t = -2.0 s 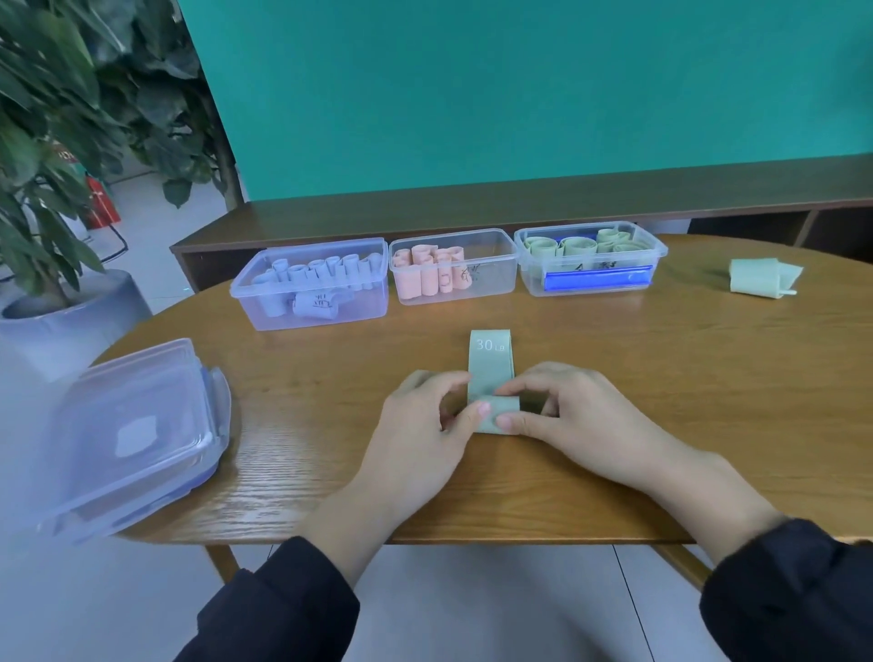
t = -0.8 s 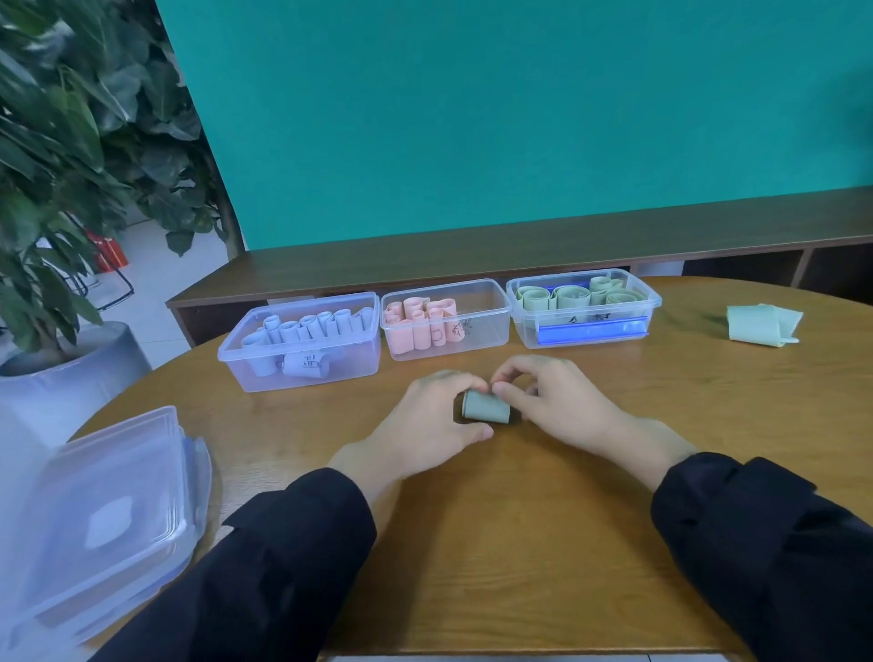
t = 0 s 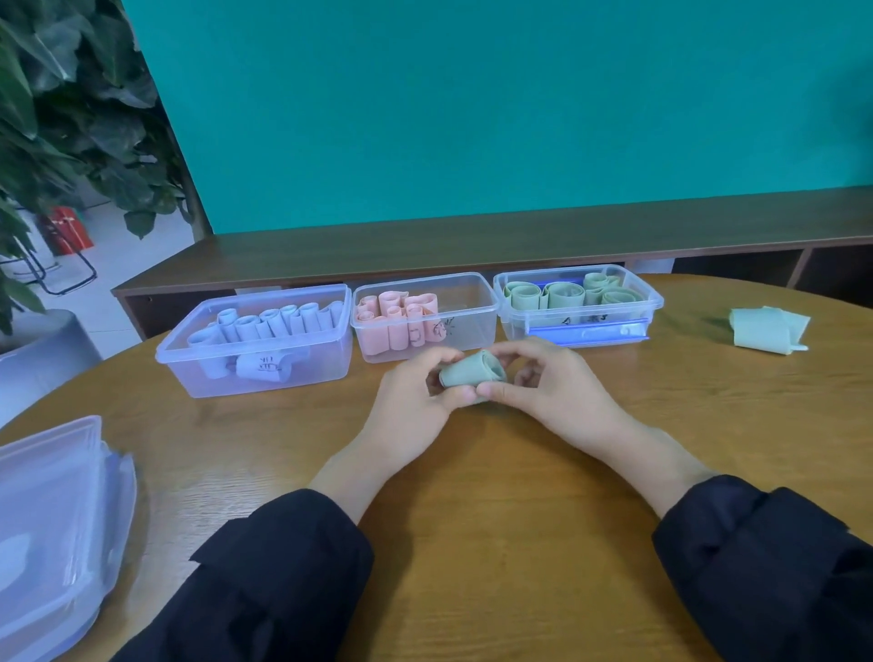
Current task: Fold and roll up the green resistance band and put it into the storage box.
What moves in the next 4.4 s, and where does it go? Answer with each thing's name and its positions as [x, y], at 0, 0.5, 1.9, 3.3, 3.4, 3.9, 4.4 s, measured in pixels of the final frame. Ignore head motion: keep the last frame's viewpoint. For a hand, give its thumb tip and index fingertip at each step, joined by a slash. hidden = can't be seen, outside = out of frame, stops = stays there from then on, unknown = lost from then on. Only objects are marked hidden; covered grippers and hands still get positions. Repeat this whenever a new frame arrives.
green resistance band: [472, 370] [553, 278] [571, 288] hidden hidden hidden hidden
green resistance band: [768, 329] [768, 329] hidden [762, 326] [758, 323] [589, 366] [495, 405]
left hand: [476, 386]/[471, 360] [496, 363]/[481, 328] [509, 382]/[495, 346] [499, 388]/[491, 361] [496, 385]/[487, 359] [504, 372]/[499, 344] [474, 354]/[476, 345]
right hand: [480, 389]/[480, 351] [562, 275]/[571, 268] [570, 284]/[583, 281] [750, 340]/[758, 329] [753, 329]/[759, 331] [613, 307]/[596, 331] [526, 339]/[520, 339]

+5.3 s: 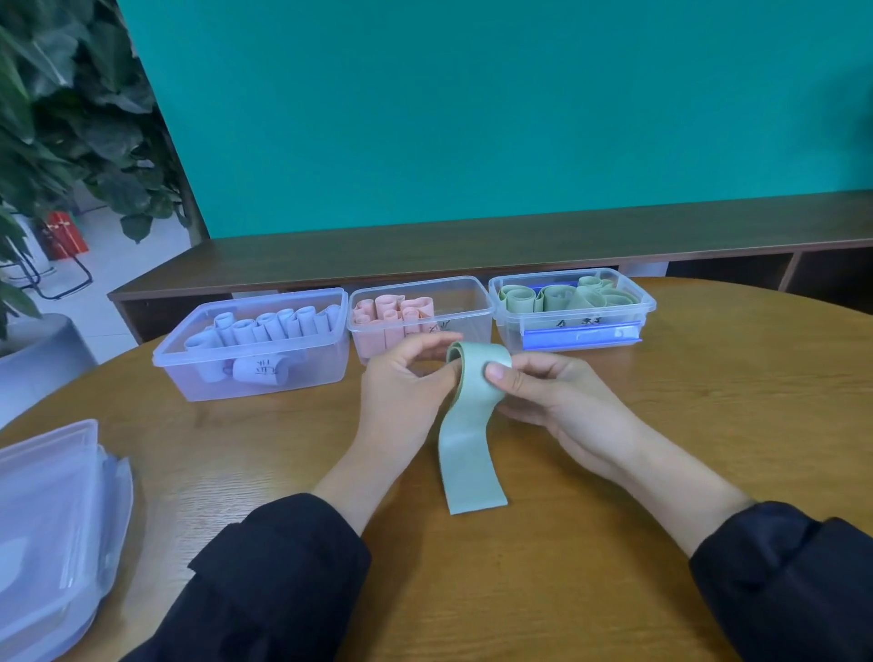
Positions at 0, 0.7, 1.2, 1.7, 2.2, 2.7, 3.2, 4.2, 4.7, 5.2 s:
green resistance band: [471, 420] [473, 408] [484, 322] [485, 282] [466, 298] [477, 402] [454, 508] [451, 507] [438, 504] [448, 512]
left hand: [464, 357]/[461, 336] [458, 322]/[455, 321] [465, 233]/[430, 140] [452, 117]/[438, 106] [440, 30]/[438, 57] [420, 33]/[417, 77] [429, 417]/[430, 409] [423, 491]/[442, 464] [481, 610]/[472, 559] [462, 572]/[461, 570]
right hand: [491, 371]/[480, 381] [489, 344]/[470, 373] [499, 206]/[491, 215] [498, 160]/[493, 168] [509, 42]/[510, 58] [459, 39]/[458, 82] [465, 420]/[464, 411] [488, 601]/[477, 545] [492, 601]/[489, 570] [481, 564]/[493, 588]

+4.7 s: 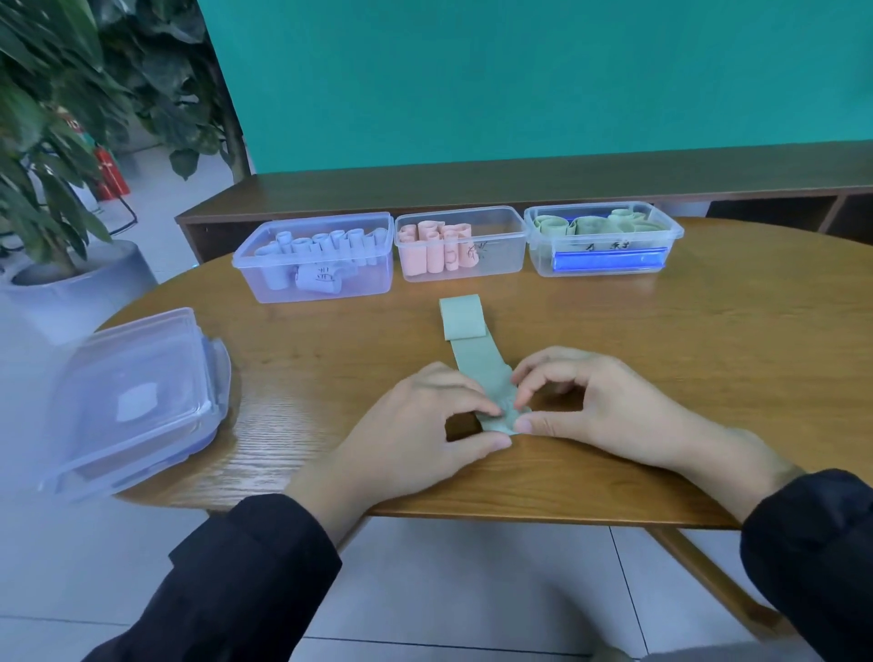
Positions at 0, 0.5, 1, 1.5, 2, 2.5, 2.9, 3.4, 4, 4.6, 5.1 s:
green resistance band: [479, 364] [486, 372] [479, 364] [477, 351] [479, 347] [485, 350] [502, 362] [507, 347] [513, 325] [533, 293] [575, 169]
left hand: [510, 438]/[502, 411] [496, 413]/[494, 414] [487, 400]/[486, 401] [483, 393]/[477, 390] [491, 393]/[486, 372] [497, 396]/[491, 363] [484, 378]/[489, 379] [494, 372]/[506, 346] [502, 323]/[510, 305] [525, 297]/[535, 281] [535, 215]/[531, 191]
right hand: [518, 431]/[517, 412] [511, 409]/[519, 428] [502, 423]/[504, 408] [501, 384]/[512, 383] [505, 379]/[506, 392] [496, 396]/[497, 381] [506, 377]/[507, 382] [513, 353]/[507, 347] [521, 340]/[521, 316] [530, 317]/[535, 281] [589, 167]/[589, 150]

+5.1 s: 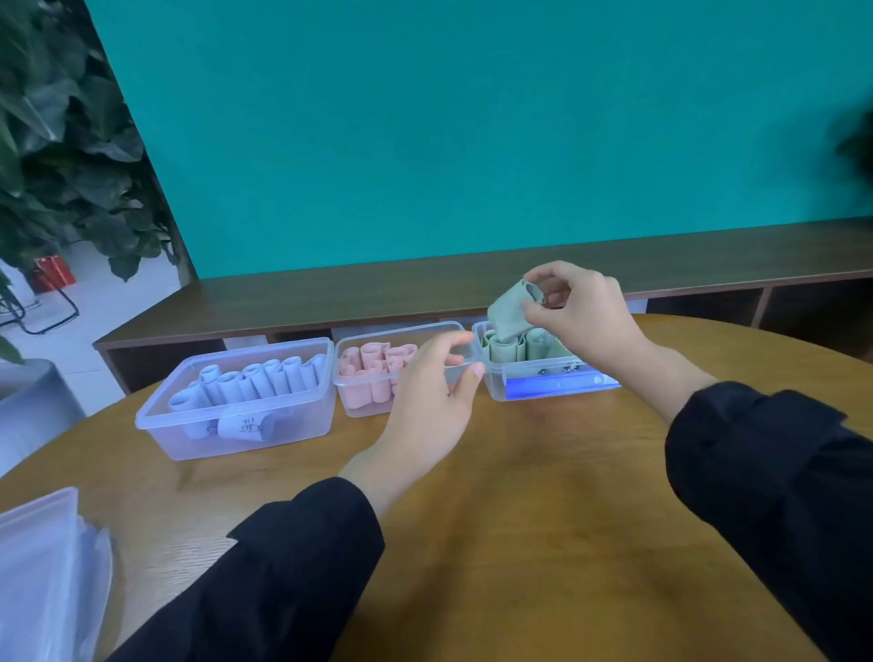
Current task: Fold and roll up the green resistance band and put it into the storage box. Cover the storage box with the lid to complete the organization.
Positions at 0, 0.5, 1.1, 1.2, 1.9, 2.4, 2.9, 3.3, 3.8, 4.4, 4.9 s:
green resistance band: [514, 310] [505, 335] [519, 348] stops
translucent purple lid: [30, 580] [30, 580] [30, 580] [30, 580] [30, 580] outside outside [184, 356] [258, 359] [240, 388] [226, 391]
left hand: [477, 360]/[471, 332] [452, 391]/[452, 362] [445, 409]/[445, 381] [444, 415]/[447, 387] outside/[35, 646] outside outside outside [162, 353]/[165, 350] [138, 389]/[136, 402] [138, 385]/[137, 387]
right hand: [529, 304]/[526, 286] [510, 324]/[514, 312] [550, 334]/[532, 346] [544, 347]/[530, 352] outside/[122, 641] outside [93, 619]/[115, 557] [218, 360]/[283, 306] [307, 343]/[328, 340] [302, 368]/[313, 390] [296, 381]/[309, 404]

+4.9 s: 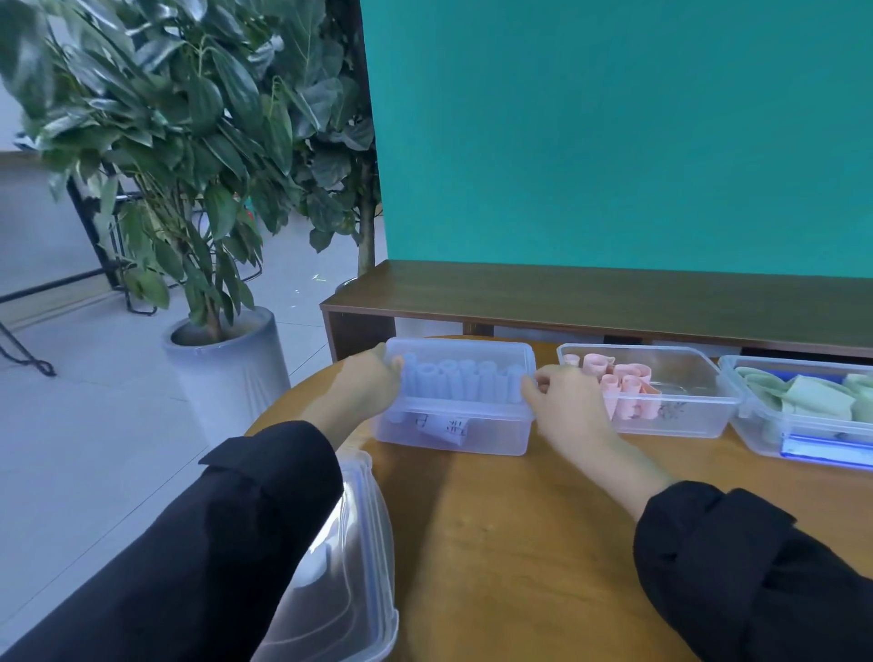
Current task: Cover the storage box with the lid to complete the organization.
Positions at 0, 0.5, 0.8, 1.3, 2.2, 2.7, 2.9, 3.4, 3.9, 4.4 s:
clear lid with blue label: [334, 562] [334, 562] [315, 566] [316, 526] [661, 344] [846, 366] [840, 385] [835, 390] outside outside
left hand: [392, 354]/[381, 354] [389, 363]/[364, 342] [347, 533]/[347, 519] [343, 579]/[334, 552] [578, 299]/[590, 317] [770, 345]/[754, 363] [771, 354]/[746, 374] [754, 359]/[749, 375] outside/[863, 463] outside/[832, 447]
right hand: [536, 381]/[548, 407] [520, 383]/[533, 382] outside/[350, 630] [380, 530]/[362, 516] [766, 363]/[773, 354] outside outside outside outside outside

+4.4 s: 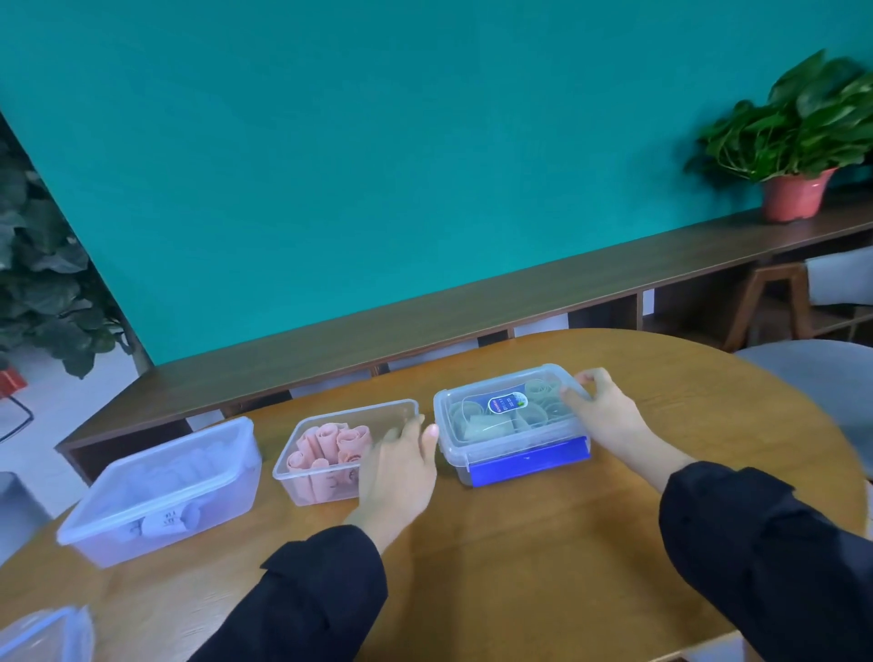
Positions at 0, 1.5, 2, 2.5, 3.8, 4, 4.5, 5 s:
green resistance band: hidden [504, 450] [517, 507] [516, 515] hidden hidden hidden hidden
clear lid with blue label: [509, 408] [523, 426] [511, 472] [513, 476] [474, 477] stops
clear lid with blue rim: [46, 637] [46, 637] [46, 637] [46, 637] [77, 657] [91, 656] [237, 420] [363, 395]
clear storage box with blue latches: [517, 441] [536, 461] [519, 512] [518, 519] [472, 525] stops
left hand: [426, 420]/[420, 414] [472, 445]/[455, 454] [490, 463]/[472, 491] [480, 455]/[449, 477] outside outside outside [244, 410]/[238, 415]
right hand: [565, 386]/[578, 382] [572, 396]/[594, 422] [545, 412]/[564, 416] [552, 477]/[568, 491] outside outside [202, 488]/[265, 409] [377, 402]/[401, 414]

